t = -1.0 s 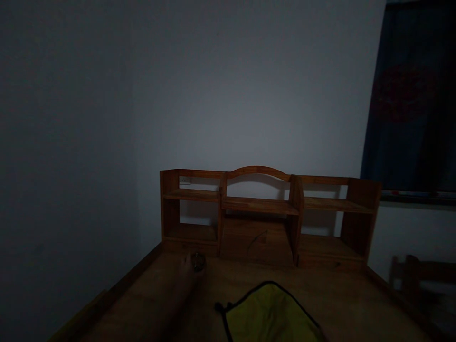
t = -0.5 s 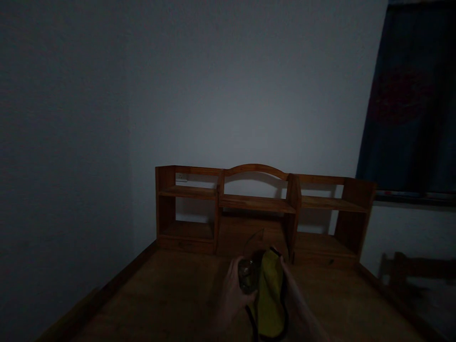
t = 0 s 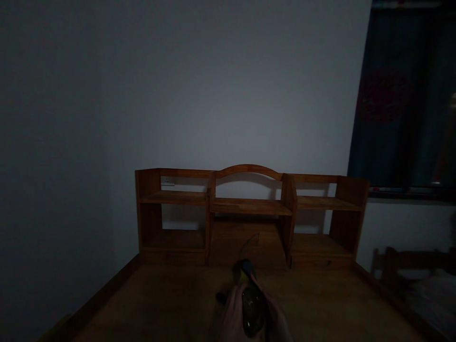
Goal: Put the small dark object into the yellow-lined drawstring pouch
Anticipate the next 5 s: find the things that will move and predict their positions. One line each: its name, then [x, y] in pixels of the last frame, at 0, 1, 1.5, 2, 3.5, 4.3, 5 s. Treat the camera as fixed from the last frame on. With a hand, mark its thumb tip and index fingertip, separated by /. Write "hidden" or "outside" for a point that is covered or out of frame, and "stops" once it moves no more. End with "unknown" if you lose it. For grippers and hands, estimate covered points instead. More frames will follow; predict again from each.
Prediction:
small dark glass jar: [252, 308] [251, 315] [248, 317] [249, 318] [250, 317] [246, 312] [249, 319]
yellow and gray cloth pouch: [249, 290] [259, 320] [255, 315] [258, 321] [259, 331] [261, 333] outside
left hand: [252, 327]/[246, 283] [256, 337]/[247, 289] [257, 341]/[247, 292] outside/[248, 291] [248, 329]/[252, 287] [247, 319]/[246, 283] [252, 332]/[249, 292]

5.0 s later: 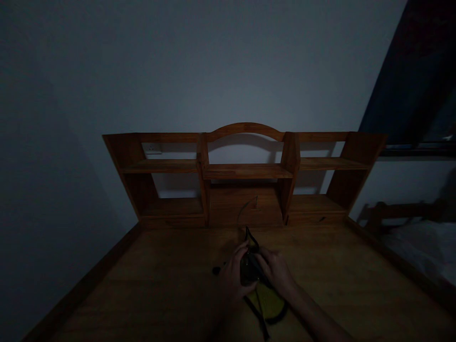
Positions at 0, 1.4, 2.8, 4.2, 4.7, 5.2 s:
small dark glass jar: [248, 270] [249, 265] [247, 265] [244, 261] [244, 256] [244, 267]
yellow and gray cloth pouch: [261, 285] [259, 288] [257, 285] [259, 278] [260, 278] [253, 260]
left hand: [251, 279]/[248, 250] [255, 284]/[244, 244] [243, 265]/[246, 255] [250, 262]/[244, 253] [248, 259]/[241, 249] [255, 266]/[248, 259]
right hand: [258, 255]/[252, 257] [260, 254]/[253, 255] [256, 262]/[249, 249] [259, 257]/[252, 247] [256, 250]/[252, 242] [258, 263]/[247, 252]

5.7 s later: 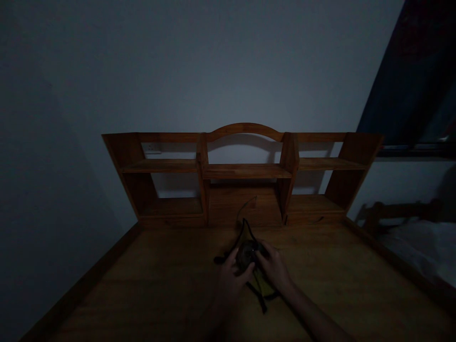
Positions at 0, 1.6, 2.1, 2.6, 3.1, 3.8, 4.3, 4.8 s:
yellow and gray cloth pouch: [257, 269] [253, 259] [248, 269] stops
right hand: [257, 251]/[253, 242] [254, 254]/[251, 246] [252, 254]/[248, 254] [257, 246]/[250, 249] [256, 249]/[250, 248] [252, 259]/[245, 251] [252, 255]/[247, 247] [253, 256]/[250, 244]

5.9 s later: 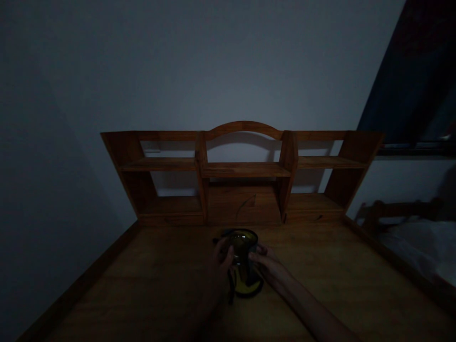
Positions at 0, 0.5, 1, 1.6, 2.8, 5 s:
small dark glass jar: [240, 249] [241, 252] [240, 255] [239, 257] [237, 257] [232, 255]
yellow and gray cloth pouch: [245, 266] [244, 267] [245, 269] [247, 269] [249, 279] [246, 281]

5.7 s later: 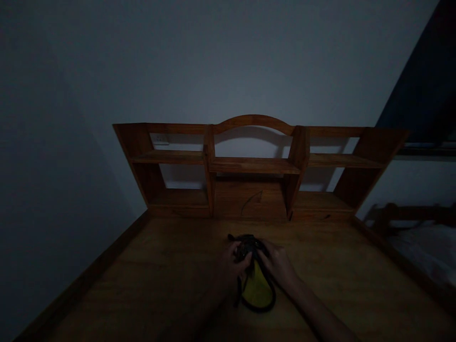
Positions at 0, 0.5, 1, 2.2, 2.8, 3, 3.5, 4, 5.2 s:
yellow and gray cloth pouch: [256, 276] [255, 278] [255, 278] [256, 277] [262, 284] [261, 283] [261, 281] stops

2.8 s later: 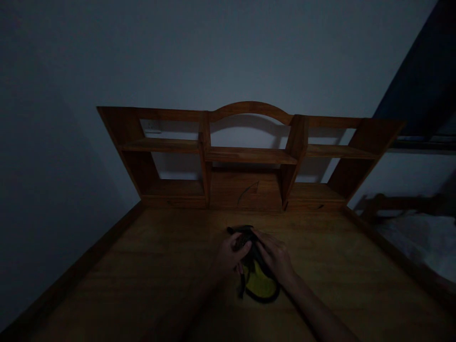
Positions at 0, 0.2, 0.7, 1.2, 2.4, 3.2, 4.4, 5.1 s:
small dark glass jar: [242, 244] [240, 244] [240, 243] [241, 242] [245, 239] [249, 249] [252, 253] [246, 244]
left hand: [251, 243]/[249, 239] [249, 240]/[248, 241] [249, 239]/[248, 239] [249, 240]/[247, 236] [241, 234]/[239, 229] [257, 263]/[249, 231] [261, 270]/[256, 231] [255, 255]/[245, 226]
right hand: [260, 244]/[252, 231] [261, 246]/[251, 233] [259, 243]/[251, 231] [259, 243]/[252, 230] [263, 233]/[256, 231] [261, 244]/[256, 233] [258, 240]/[255, 232] [259, 236]/[253, 232]

